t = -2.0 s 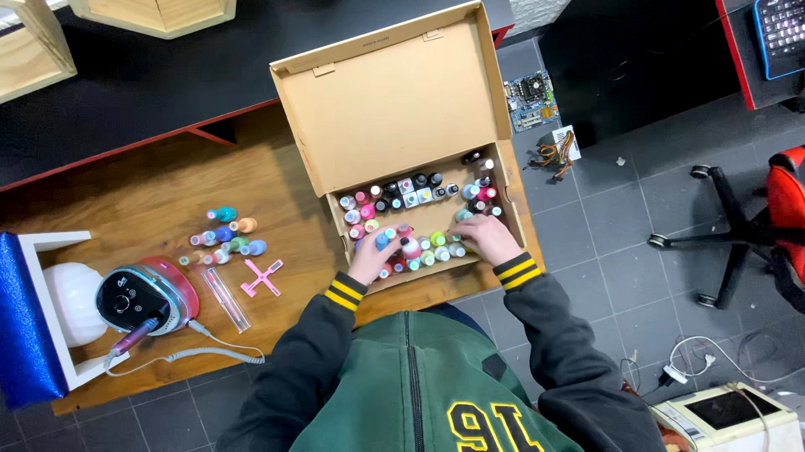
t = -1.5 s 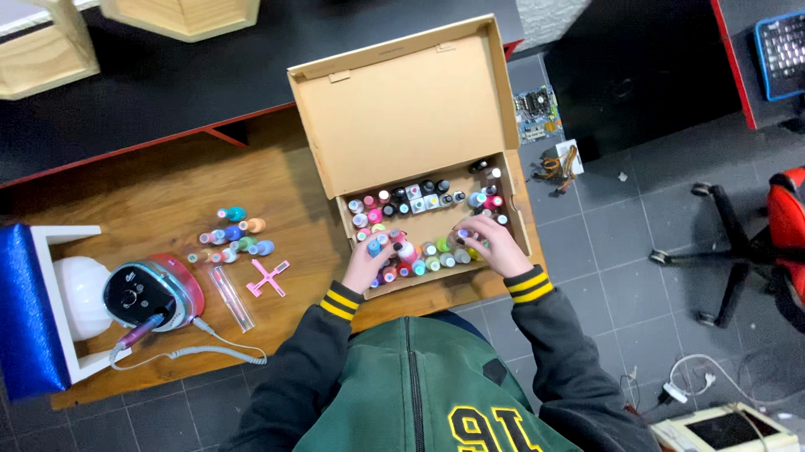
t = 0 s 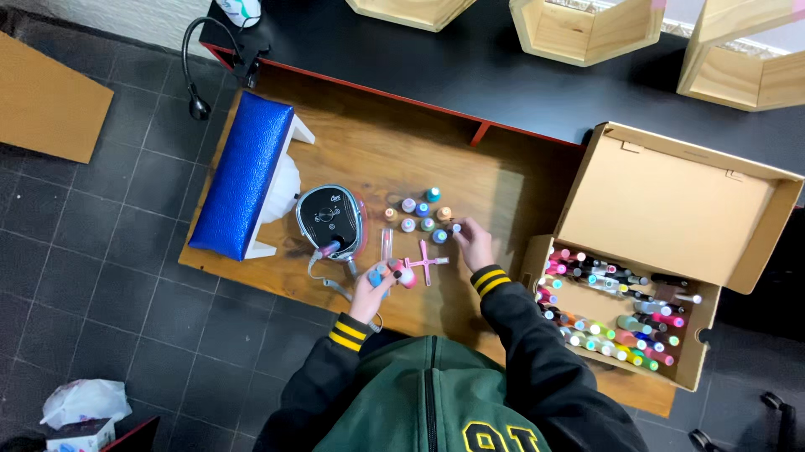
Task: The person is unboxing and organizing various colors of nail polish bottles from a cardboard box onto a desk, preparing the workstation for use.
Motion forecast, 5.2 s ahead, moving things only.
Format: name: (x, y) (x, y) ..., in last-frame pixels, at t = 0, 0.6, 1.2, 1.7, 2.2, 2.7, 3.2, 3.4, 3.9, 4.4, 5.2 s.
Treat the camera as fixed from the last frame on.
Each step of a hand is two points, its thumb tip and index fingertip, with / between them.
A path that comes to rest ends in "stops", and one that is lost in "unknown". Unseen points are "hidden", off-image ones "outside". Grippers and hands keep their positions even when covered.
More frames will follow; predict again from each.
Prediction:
blue nail polish bottle: (376, 275) (412, 238) (389, 223) (392, 206) (399, 204) (375, 196) (389, 187) stops
white nail polish bottle: hidden (420, 233) hidden hidden (413, 193) (414, 184) stops
pale pink nail polish bottle: (404, 274) (434, 232) (459, 192) stops
left hand: (399, 275)/(393, 263) (432, 238)/(431, 223) (412, 216)/(413, 209) (418, 201)/(411, 203) (416, 205)/(412, 192) (383, 203)/(382, 195) (396, 194)/(395, 181) (394, 193)/(396, 177) (396, 198)/(400, 185) (406, 207)/(409, 189) (522, 300)/(535, 298)
right hand: (452, 233)/(452, 222) (430, 246)/(434, 223) (453, 198)/(454, 186) (457, 203)/(451, 181) (408, 195)/(403, 182) (411, 186)/(410, 176) (425, 192)/(422, 175) (438, 202)/(434, 187) (451, 231)/(447, 220) (466, 240)/(463, 230) (595, 284)/(598, 270)

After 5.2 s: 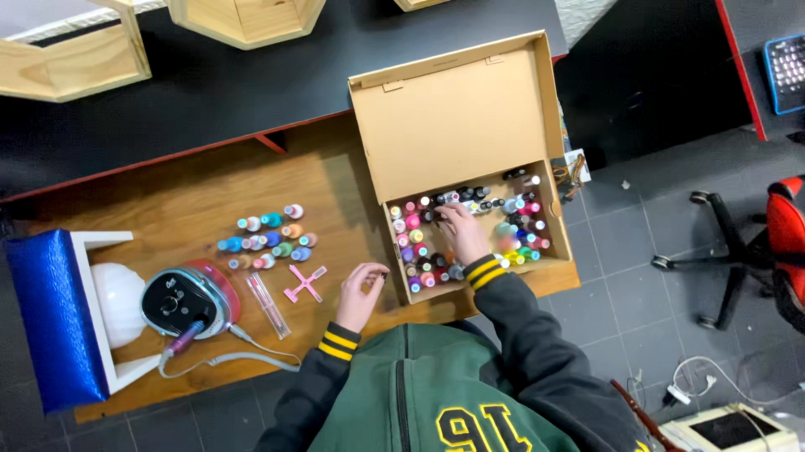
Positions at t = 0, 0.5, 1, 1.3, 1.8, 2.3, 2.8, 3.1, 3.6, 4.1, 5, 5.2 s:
dark brown nail polish bottle: (429, 216) (442, 224) (422, 252) (376, 265) (416, 273) (369, 278) (383, 276) (408, 272) (361, 283) (333, 308) (247, 360) (248, 350)
pale yellow nail polish bottle: (416, 235) (416, 235) (416, 235) (417, 238) (432, 255) (387, 274) (389, 268) (415, 265) (367, 275) (340, 298) (252, 350) (253, 341)
hot pink nail polish bottle: (413, 221) (413, 221) (413, 221) (413, 221) (413, 221) (414, 223) (425, 246) (425, 255) (388, 270) (361, 291) (275, 339) (276, 331)
crimson nail polish bottle: hidden hidden hidden hidden hidden hidden hidden hidden (424, 254) (423, 253) (316, 268) (314, 262)
left hand: (380, 279)/(387, 272) (409, 268)/(418, 257) (425, 260)/(423, 244) (393, 264)/(389, 257) (427, 274)/(426, 248) (391, 273)/(390, 259) (401, 268)/(401, 255) (425, 271)/(419, 251) (387, 273)/(380, 259) (359, 291)/(348, 281) (270, 341)/(262, 331) (269, 335)/(262, 323)
right hand: (441, 223)/(435, 211) (445, 227)/(441, 223) (442, 236)/(432, 229) (424, 241)/(412, 234) (432, 262)/(425, 246) (419, 230)/(413, 217) (431, 240)/(422, 229) (426, 263)/(421, 247) (432, 255)/(420, 244) (428, 258)/(419, 246) (317, 271)/(313, 261) (318, 264)/(313, 254)

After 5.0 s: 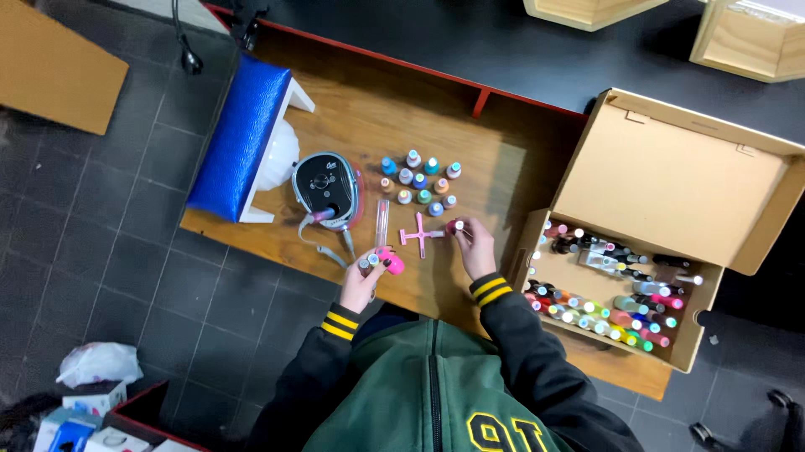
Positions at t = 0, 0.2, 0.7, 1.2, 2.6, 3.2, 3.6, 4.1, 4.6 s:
dark brown nail polish bottle: (364, 264) (366, 256) (387, 240) (417, 243) (425, 228) (401, 219) (438, 197) (469, 184) (467, 190)
pale yellow nail polish bottle: (374, 259) (375, 252) (397, 236) (428, 242) (465, 226) (470, 212) stops
hot pink nail polish bottle: (391, 262) (393, 256) (411, 242) (443, 247) hidden (458, 235) stops
left hand: (393, 262)/(387, 249) (392, 256)/(388, 243) (407, 244)/(405, 230) (436, 250)/(445, 235) (445, 241)/(453, 219) (405, 225)/(409, 217) (444, 206)/(448, 190) (470, 191)/(478, 178) (465, 194)/(477, 187)
right hand: (455, 231)/(457, 220) (453, 225)/(455, 215) (455, 229)/(463, 210) (435, 258)/(445, 239) (464, 234)/(469, 220) (471, 217)/(473, 205) (477, 227)/(481, 212) (489, 258)/(488, 247) (499, 256)/(498, 245)

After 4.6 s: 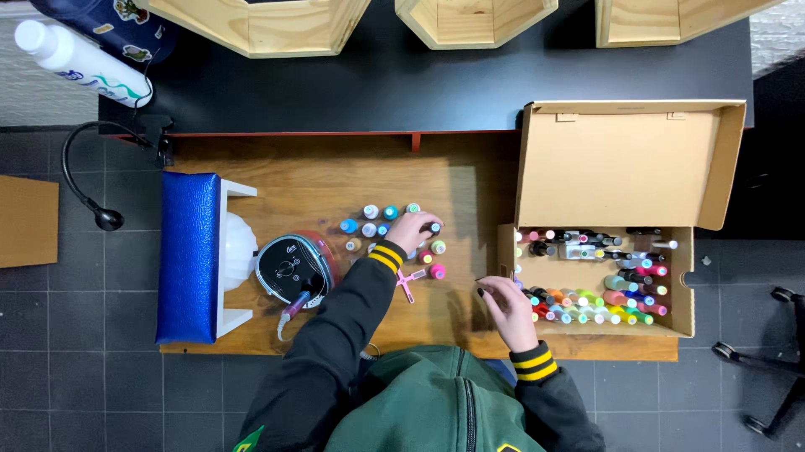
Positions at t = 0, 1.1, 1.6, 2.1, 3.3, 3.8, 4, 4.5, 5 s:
black nail polish bottle: (538, 249) (542, 251) (543, 292) (504, 297) (484, 301) (491, 298) (507, 299) (495, 299) (440, 308)
light gray nail polish bottle: hidden (515, 253) (515, 253) (518, 253) (491, 293) (497, 291) (512, 289) (500, 290) (442, 298)
bubblegum pink nail polish bottle: hidden (513, 267) (513, 267) (513, 267) (516, 268) (531, 283) (534, 298) (523, 302) (465, 302)
left hand: (432, 232)/(441, 222) (446, 293)/(454, 288) (521, 303)/(530, 283) (515, 305)/(518, 294) (503, 304)/(507, 293) (513, 300)/(512, 292) (526, 303)/(528, 290) (521, 307)/(516, 287) (464, 305)/(455, 291)
right hand: (484, 293)/(479, 282) (548, 257)/(547, 242) (561, 294)/(563, 279) (529, 264)/(527, 250) (526, 272)/(520, 261) (543, 284)/(540, 269) (547, 297)/(543, 280) (535, 296)/(530, 281) (522, 291)/(516, 284)

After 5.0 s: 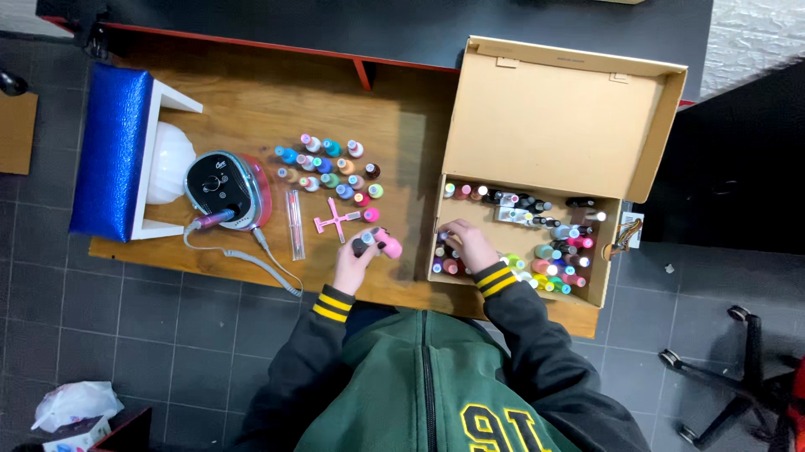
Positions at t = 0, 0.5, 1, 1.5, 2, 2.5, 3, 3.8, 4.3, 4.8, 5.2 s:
black nail polish bottle: (360, 245) (308, 267) (266, 286) (262, 273) (277, 247) (278, 244) (278, 244) (297, 231) (324, 236) (333, 238) (353, 232)
light gray nail polish bottle: (367, 239) (316, 258) (274, 276) (274, 263) (292, 239) (293, 236) (298, 236) (362, 235) (369, 232) stops
bubblegum pink nail polish bottle: (389, 245) (336, 259) (292, 274) (287, 264) (301, 244) (330, 240) (322, 238) hidden hidden hidden (325, 237)
purple nail polish bottle: (443, 237) (415, 235) (318, 221) (313, 207) stops
left hand: (382, 244)/(376, 229) (327, 260)/(317, 248) (276, 277)/(266, 267) (267, 267)/(262, 255) (284, 244)/(280, 230) (284, 243)/(281, 228) (284, 246)/(282, 230) (304, 236)/(304, 223) (319, 244)/(320, 227) (319, 250)/(320, 232) (284, 248)/(288, 241)
right hand: (444, 241)/(439, 232) (414, 237)/(408, 227) (310, 226)/(304, 216) (304, 210)/(297, 201) (284, 256)/(285, 234) (315, 249)/(308, 231) (316, 249)/(311, 227) (347, 239)/(349, 227) (353, 238)/(356, 224) (328, 248)/(328, 235) (345, 236)/(346, 225)

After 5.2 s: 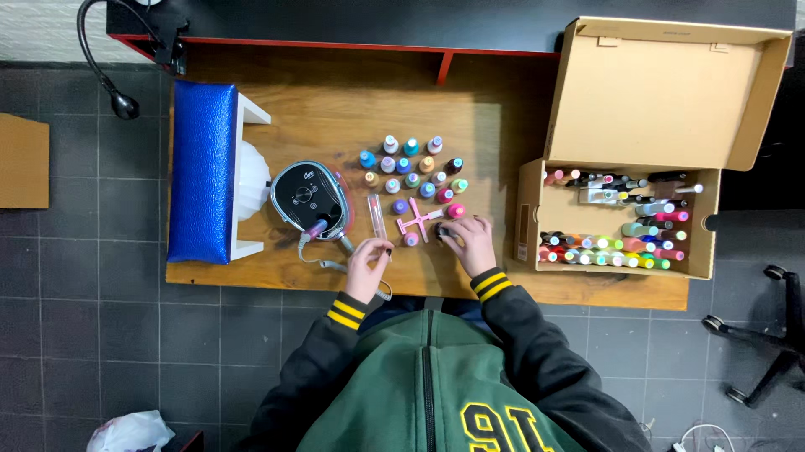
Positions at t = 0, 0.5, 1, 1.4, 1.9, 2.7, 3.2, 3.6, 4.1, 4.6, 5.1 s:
lime green nail polish bottle: (616, 245) (620, 245) (623, 244) (625, 244) (652, 243) (595, 239) (593, 244) (568, 241) (609, 250) (623, 245) (615, 237)
grayish nail polish bottle: (601, 244) (601, 244) (601, 244) (601, 244) (607, 243) (617, 241) (592, 237) (556, 229) (598, 246) (611, 242) (600, 232)
orange nail polish bottle: (586, 241) (586, 241) (586, 241) (586, 241) (586, 241) (586, 241) (586, 241) (587, 242) (624, 243) (626, 243) (624, 235)
coral nail polish bottle: hidden hidden hidden hidden hidden hidden hidden (658, 246) (658, 246) (655, 248) (639, 240)
left hand: (386, 254)/(391, 247) (419, 247)/(426, 243) (499, 248)/(508, 245) (564, 245)/(575, 241) (625, 255)/(645, 232) (599, 240)/(601, 233) (599, 251)/(597, 230) (572, 233)/(566, 230) (606, 257)/(612, 235) (620, 251)/(633, 233) (619, 241)/(626, 222)
right hand: (443, 236)/(443, 225) (464, 237)/(465, 223) (609, 255)/(612, 242) (616, 252)/(618, 239) (640, 254)/(641, 237) (622, 244)/(615, 236) (622, 238)/(620, 220) (589, 248)/(585, 240) (626, 249)/(631, 231) (662, 253)/(660, 244) (650, 246)/(650, 237)

